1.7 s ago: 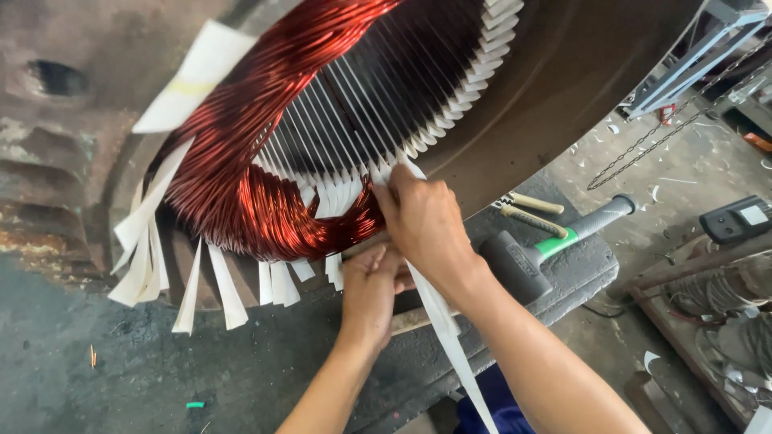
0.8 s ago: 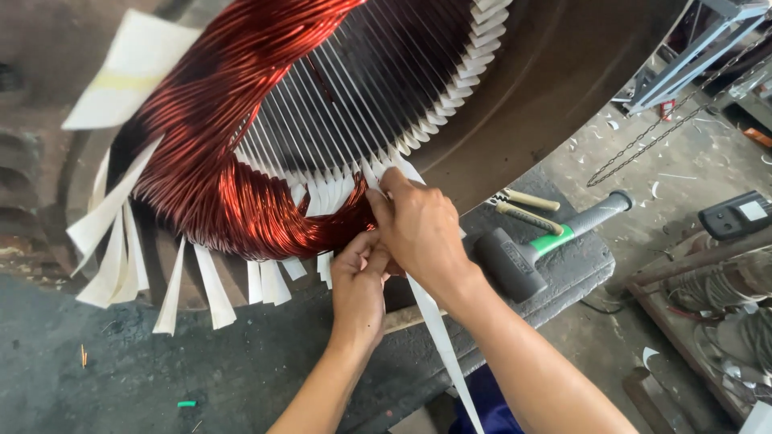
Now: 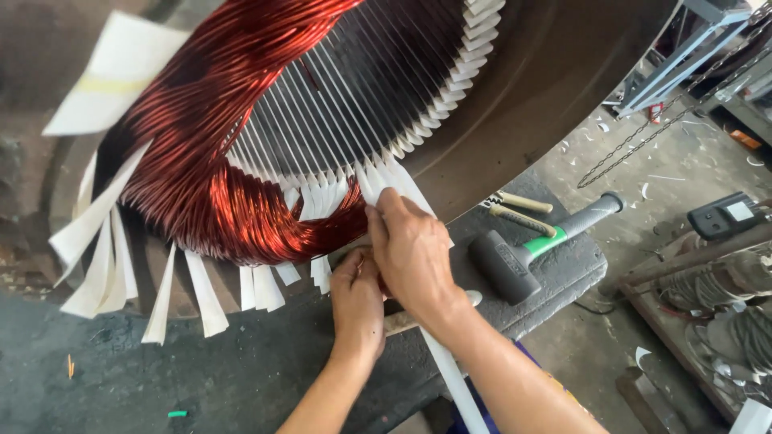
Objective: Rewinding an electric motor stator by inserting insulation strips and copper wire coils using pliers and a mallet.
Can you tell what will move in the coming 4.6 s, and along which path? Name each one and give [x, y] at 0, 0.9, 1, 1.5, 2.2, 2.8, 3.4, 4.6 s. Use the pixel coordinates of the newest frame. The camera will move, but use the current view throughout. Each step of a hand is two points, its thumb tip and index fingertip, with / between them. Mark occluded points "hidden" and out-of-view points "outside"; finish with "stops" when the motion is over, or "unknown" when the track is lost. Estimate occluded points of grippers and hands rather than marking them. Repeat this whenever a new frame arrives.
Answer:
long white insulation strip: [429, 330] [419, 303] [418, 303] [406, 287] [415, 275] [407, 265] stops
left hand: [371, 259]/[391, 255] [377, 256]/[394, 272] [381, 255]/[395, 273] [381, 249]/[398, 265] [383, 253]/[399, 255] [379, 236]/[403, 238] [394, 244]/[410, 236] [387, 232]/[415, 247]
right hand: [370, 214]/[383, 218] [370, 194]/[387, 214] [366, 182]/[379, 202] [364, 172]/[375, 190] [359, 176]/[366, 176] [382, 184]/[379, 177] [364, 169]/[362, 168] [524, 225]/[520, 209]

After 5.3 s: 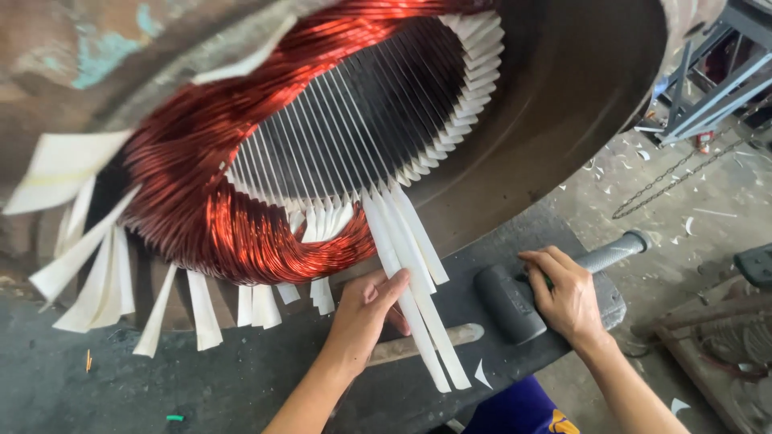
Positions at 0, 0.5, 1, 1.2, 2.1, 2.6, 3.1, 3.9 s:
left hand: [409, 274]/[425, 286] [421, 279]/[428, 305] [429, 288]/[435, 315] [428, 287]/[433, 315] [411, 279]/[425, 305] [420, 290]/[431, 317] [415, 280]/[425, 306] [402, 268]/[409, 308]

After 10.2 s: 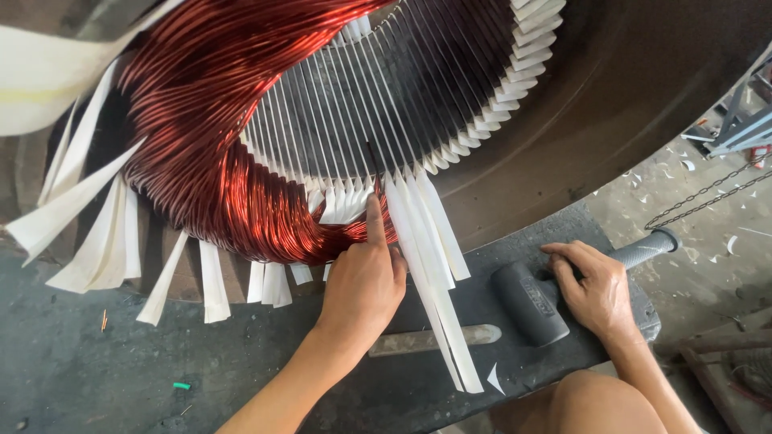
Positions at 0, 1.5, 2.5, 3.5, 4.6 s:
long white insulation strip: [422, 285] [422, 285] [422, 285] [422, 285] [390, 269]
long white insulation strip: [437, 283] [437, 283] [440, 280] [433, 276] [426, 270]
left hand: [396, 259]/[372, 203] [385, 256]/[370, 207] [381, 264]/[363, 211] [374, 269]/[363, 212] [367, 265]/[365, 205]
right hand: [557, 255]/[542, 248] [546, 259]/[537, 246] [394, 230]/[405, 237] [403, 265]/[415, 269] [412, 328]/[440, 344]

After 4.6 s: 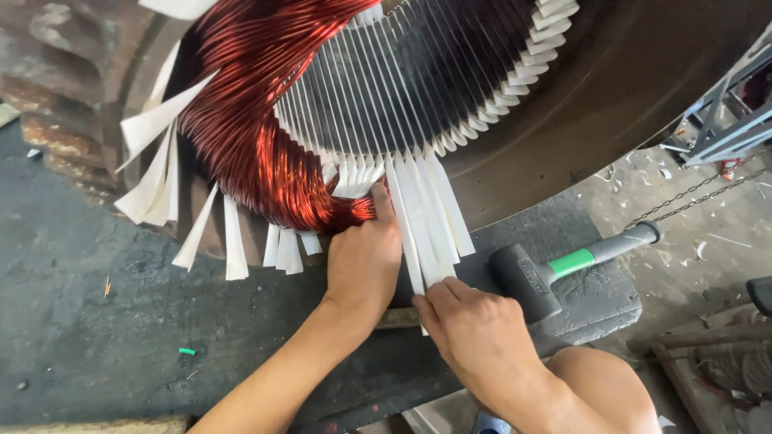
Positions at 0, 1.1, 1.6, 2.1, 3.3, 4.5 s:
long white insulation strip: [407, 241] [420, 224] stops
long white insulation strip: [432, 251] [430, 217] stops
right hand: [420, 303]/[445, 318] [487, 257]/[494, 263] [478, 276]/[481, 227] [493, 285]/[483, 259] [477, 330]/[464, 302] [571, 222]/[574, 232]

